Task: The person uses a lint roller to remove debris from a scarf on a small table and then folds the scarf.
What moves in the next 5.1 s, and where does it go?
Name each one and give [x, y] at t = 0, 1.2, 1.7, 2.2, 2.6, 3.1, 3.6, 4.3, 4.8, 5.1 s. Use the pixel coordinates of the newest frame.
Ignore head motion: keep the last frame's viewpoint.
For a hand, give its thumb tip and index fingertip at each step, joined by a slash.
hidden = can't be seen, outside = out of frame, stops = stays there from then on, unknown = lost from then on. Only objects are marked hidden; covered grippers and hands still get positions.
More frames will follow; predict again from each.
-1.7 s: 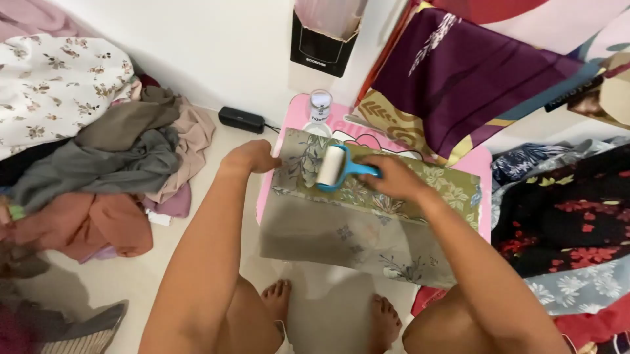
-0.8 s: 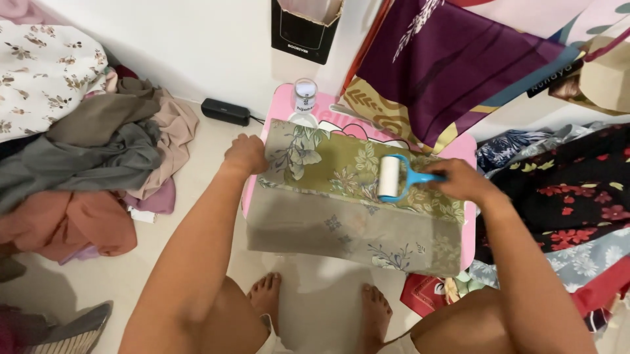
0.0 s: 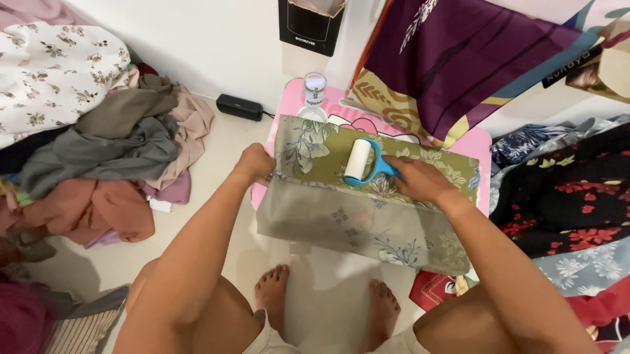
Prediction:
left hand: [278, 166]/[271, 169] [280, 185]/[273, 181] [277, 187]/[269, 185] [283, 194]/[281, 194] [281, 193]/[279, 193] [270, 187]/[269, 191] [278, 187]/[274, 189] [278, 179]/[276, 184] [265, 177]/[252, 159] [329, 194]/[332, 166]
right hand: [397, 179]/[384, 160] [357, 191]/[354, 172] [329, 242]/[324, 198] [332, 247]/[329, 194] [337, 248]/[330, 193] [340, 247]/[327, 197] [342, 247]/[332, 193] [342, 248]/[328, 197] [345, 245]/[332, 194] [377, 185]/[378, 150]

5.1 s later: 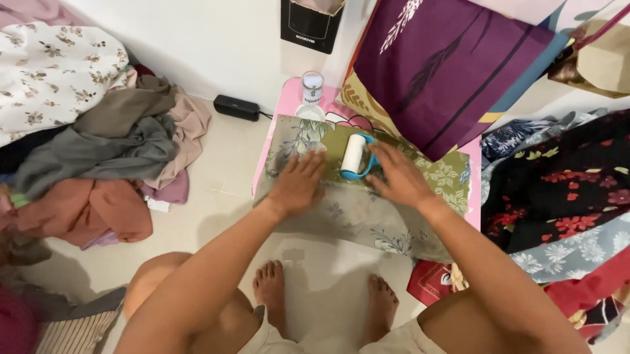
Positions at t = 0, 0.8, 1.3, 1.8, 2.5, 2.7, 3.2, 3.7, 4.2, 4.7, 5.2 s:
blue lint roller: [366, 159] [447, 184] [402, 152] [468, 175] [418, 175] [360, 167] [286, 149] [276, 157] [261, 152] [297, 135] [448, 168]
left hand: [322, 189]/[324, 162] [338, 177]/[329, 158] [339, 170]/[330, 143] [337, 170]/[326, 141] [306, 156]/[293, 130] [281, 156]/[262, 125] [256, 161]/[253, 156] [231, 152]/[226, 147] [237, 122]/[230, 107] [274, 161]/[277, 139] [271, 165]/[276, 137]
right hand: [369, 180]/[369, 145] [467, 191]/[450, 181] [418, 160]/[404, 148] [488, 182]/[476, 173] [437, 184]/[427, 172] [377, 174]/[368, 163] [303, 156]/[295, 148] [298, 165]/[288, 156] [285, 157]/[272, 145] [318, 142]/[306, 131] [466, 173]/[459, 164]

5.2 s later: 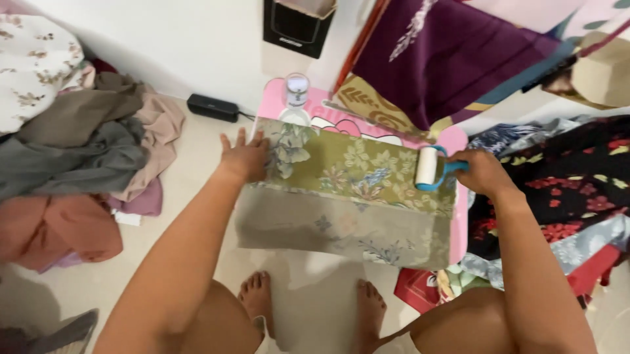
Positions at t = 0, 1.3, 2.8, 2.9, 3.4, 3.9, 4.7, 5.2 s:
blue lint roller: [439, 168] [345, 166] [310, 140] [337, 142] [465, 180] [402, 182] [402, 185] [285, 159]
left hand: [261, 170]/[265, 140] [251, 176]/[237, 143] [271, 158]/[270, 141] [268, 158]/[266, 143] [270, 171]/[267, 151] [296, 184]/[282, 160] [275, 167]/[263, 142] [245, 141]/[228, 120]
right hand: [456, 172]/[448, 163] [362, 175]/[355, 164] [328, 144]/[319, 133] [354, 147]/[343, 134] [484, 191]/[477, 174] [420, 191]/[410, 179] [421, 195]/[411, 182] [302, 167]/[294, 155]

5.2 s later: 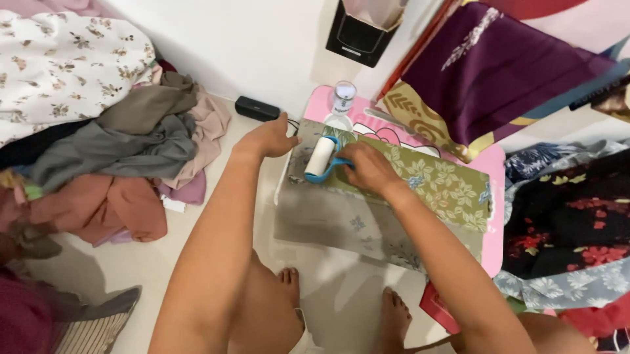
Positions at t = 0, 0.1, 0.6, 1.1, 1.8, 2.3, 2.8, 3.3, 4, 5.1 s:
blue lint roller: [330, 159] [319, 156] [337, 166] [318, 154] [435, 172] [484, 195] [445, 197] [511, 227] outside outside
left hand: [296, 138]/[281, 117] [291, 137]/[278, 116] [288, 135]/[276, 116] [286, 138]/[283, 119] [296, 169]/[306, 139] [299, 169]/[308, 138] [302, 167]/[308, 134] [298, 164]/[304, 132] [280, 156]/[286, 134] [289, 164]/[275, 139]
right hand: [345, 169]/[338, 157] [336, 165]/[329, 155] [357, 175]/[346, 164] [336, 160]/[327, 148] [452, 179]/[445, 167] [498, 206]/[495, 193] [457, 206]/[451, 194] [527, 239]/[521, 224] outside [626, 236]/outside

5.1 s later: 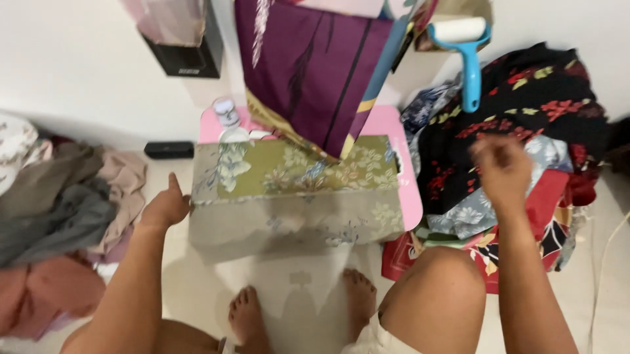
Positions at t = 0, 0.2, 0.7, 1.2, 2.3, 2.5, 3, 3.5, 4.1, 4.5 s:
green and grey floral scarf: [295, 197] [295, 197] [306, 188] [306, 194] [302, 205] [298, 210] [301, 189] stops
left hand: [189, 197]/[168, 178] [203, 196]/[181, 193] [233, 239]/[214, 227] [215, 259]/[205, 249] [190, 274]/[191, 266] [174, 262]/[180, 253] [199, 171]/[199, 175] [190, 164]/[193, 173] [192, 194]/[177, 186] [189, 200]/[181, 189]
right hand: [480, 148]/[483, 146] [416, 221]/[426, 229] [404, 223]/[404, 217] [413, 231]/[412, 224] [419, 257]/[414, 242] [433, 254]/[425, 243] [388, 164]/[390, 166] [389, 158]/[391, 165] [388, 187]/[401, 171] [390, 190]/[397, 175]

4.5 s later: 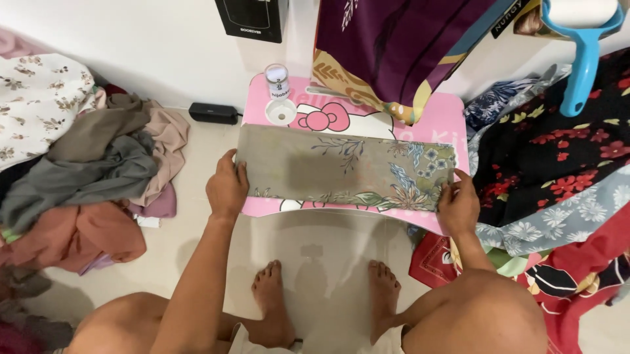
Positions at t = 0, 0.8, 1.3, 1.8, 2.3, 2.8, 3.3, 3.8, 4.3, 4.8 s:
left hand: [240, 165]/[233, 152] [254, 145]/[253, 138] [255, 129]/[256, 126] [254, 123]/[252, 126] [254, 128]/[253, 125] [249, 133]/[249, 129] [248, 125]/[248, 114] [342, 176]/[342, 162] [344, 180]/[341, 151] [333, 180]/[322, 146]
right hand: [445, 188]/[455, 173] [452, 171]/[455, 166] [442, 154]/[442, 149] [444, 149]/[447, 148] [439, 150]/[438, 144] [441, 150]/[441, 148] [443, 146]/[445, 138] [352, 176]/[352, 154] [351, 180]/[360, 149] [394, 179]/[409, 152]

